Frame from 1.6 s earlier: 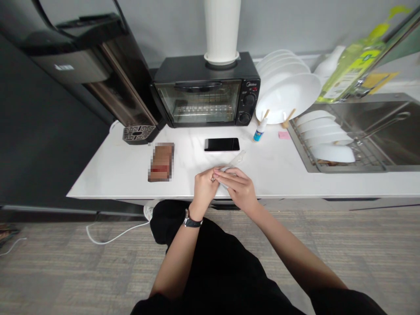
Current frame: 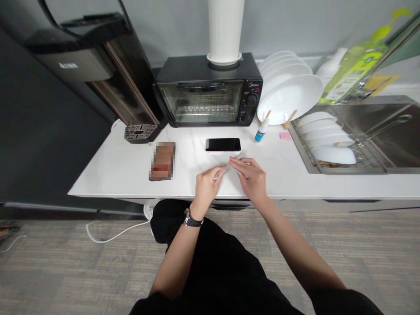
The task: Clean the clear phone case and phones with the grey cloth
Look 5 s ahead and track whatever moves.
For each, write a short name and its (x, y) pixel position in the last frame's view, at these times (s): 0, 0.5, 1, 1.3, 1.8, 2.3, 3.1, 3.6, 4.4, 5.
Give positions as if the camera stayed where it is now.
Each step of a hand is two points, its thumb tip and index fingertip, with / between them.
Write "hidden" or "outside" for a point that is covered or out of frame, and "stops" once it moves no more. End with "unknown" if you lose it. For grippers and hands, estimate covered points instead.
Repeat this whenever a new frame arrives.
grey cloth: (236, 169) (248, 164) (221, 180) (230, 176) (249, 162) (221, 179) (248, 163) (221, 179) (250, 161) (221, 178)
left hand: (224, 171)/(228, 171) (224, 171)/(228, 170) (217, 175)/(225, 170) (219, 172)/(224, 175) (223, 171)/(227, 170) (216, 175)/(225, 175) (223, 171)/(227, 170) (216, 174)/(223, 171) (223, 171)/(227, 170) (216, 174)/(223, 174)
right hand: (241, 170)/(227, 161) (248, 166)/(236, 153) (220, 183)/(209, 174) (229, 174)/(218, 169) (246, 161)/(236, 153) (221, 181)/(210, 175) (248, 164)/(236, 153) (221, 182)/(208, 174) (250, 163)/(237, 152) (223, 182)/(212, 170)

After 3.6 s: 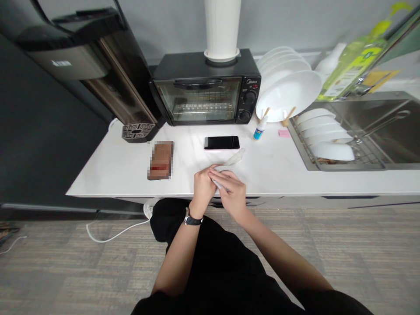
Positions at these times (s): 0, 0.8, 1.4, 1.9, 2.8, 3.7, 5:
grey cloth: (220, 178) (248, 159) (219, 176) (237, 161) (247, 159) (244, 162) (242, 161)
left hand: (215, 173)/(222, 169) (222, 170)/(226, 168) (215, 172)/(222, 173) (221, 170)/(225, 170) (225, 161)/(231, 158) (225, 162)/(232, 156) (226, 161)/(233, 153)
right hand: (220, 180)/(206, 173) (249, 161)/(236, 151) (222, 180)/(211, 168) (241, 164)/(226, 160) (251, 152)/(251, 148) (246, 161)/(234, 155) (246, 159)/(234, 152)

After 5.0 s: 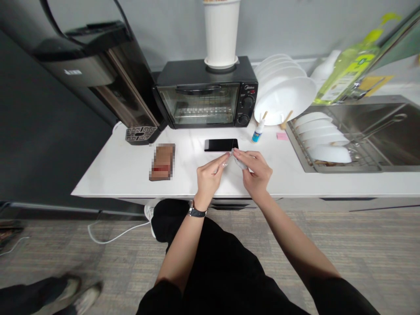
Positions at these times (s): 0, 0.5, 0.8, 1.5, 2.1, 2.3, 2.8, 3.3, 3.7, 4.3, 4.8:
grey cloth: (240, 163) (234, 160) (236, 160) (237, 158) (242, 163) (241, 163) (239, 158) (240, 163) (236, 158) (241, 162) (233, 157)
right hand: (243, 160)/(232, 154) (238, 170)/(224, 161) (244, 167)/(229, 157) (240, 172)/(227, 162) (249, 163)/(236, 153) (244, 165)/(233, 154) (245, 167)/(232, 158) (249, 164)/(235, 152) (239, 172)/(225, 163) (248, 162)/(235, 150) (234, 171)/(222, 164)

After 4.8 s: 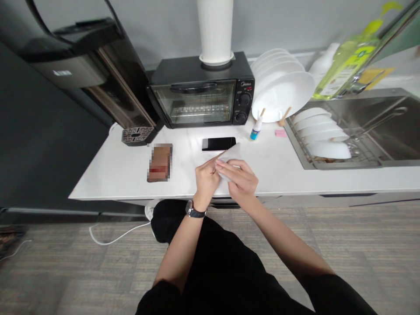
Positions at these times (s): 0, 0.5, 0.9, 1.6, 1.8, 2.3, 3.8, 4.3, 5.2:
clear phone case: (223, 158) (222, 162) (224, 160) (227, 162) (227, 161) (225, 161) (221, 167) (218, 174) (214, 176)
grey cloth: (230, 157) (232, 156) (234, 163) (238, 162) (237, 161) (232, 163) (230, 168) (230, 170) (224, 155)
left hand: (217, 162)/(227, 159) (219, 161)/(229, 157) (219, 161)/(228, 153) (220, 162)/(231, 154) (222, 162)/(233, 154) (217, 164)/(229, 155) (217, 151)/(207, 146) (210, 164)/(216, 161) (223, 192)/(196, 169)
right hand: (232, 171)/(219, 164) (236, 168)/(223, 162) (237, 163)/(226, 152) (244, 162)/(232, 151) (240, 166)/(235, 149) (225, 177)/(218, 172) (227, 167)/(226, 160) (229, 171)/(223, 165) (221, 156)/(216, 156)

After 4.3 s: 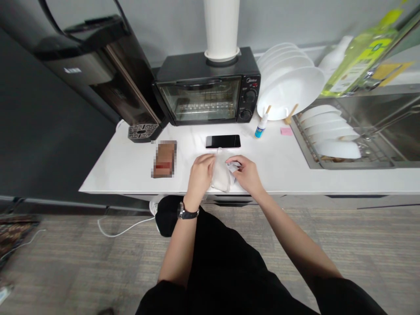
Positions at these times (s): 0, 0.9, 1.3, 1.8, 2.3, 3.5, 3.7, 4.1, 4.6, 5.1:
grey cloth: (233, 168) (227, 153) (210, 176) (228, 159) (211, 175) (212, 172) (216, 191) (227, 158) (214, 163) (224, 173)
left hand: (213, 162)/(219, 159) (226, 190)/(199, 167) (224, 191)/(194, 170) stops
right hand: (232, 169)/(226, 163) (224, 155)/(219, 154) (210, 179)/(205, 183) (226, 160)/(221, 164) (210, 176)/(206, 180) (212, 174)/(207, 178) (214, 188)/(209, 195) (226, 161)/(221, 164) (213, 166)/(208, 171) (225, 176)/(220, 181)

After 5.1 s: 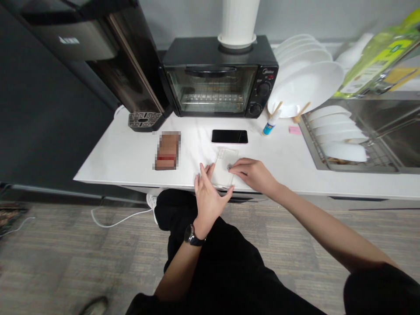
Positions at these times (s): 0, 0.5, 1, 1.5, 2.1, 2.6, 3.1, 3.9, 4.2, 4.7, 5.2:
grey cloth: (231, 168) (226, 150) (216, 176) (233, 156) (221, 156) (229, 172) (226, 153) (230, 169) (231, 153) (219, 156) (227, 177)
right hand: (232, 171)/(225, 176) (225, 151)/(219, 155) (216, 179)/(210, 186) (233, 158)/(228, 162) (219, 162)/(215, 165) (229, 176)/(225, 180) (225, 153)/(220, 157) (231, 173)/(226, 178) (230, 154)/(225, 156) (219, 160)/(215, 163) (228, 180)/(224, 185)

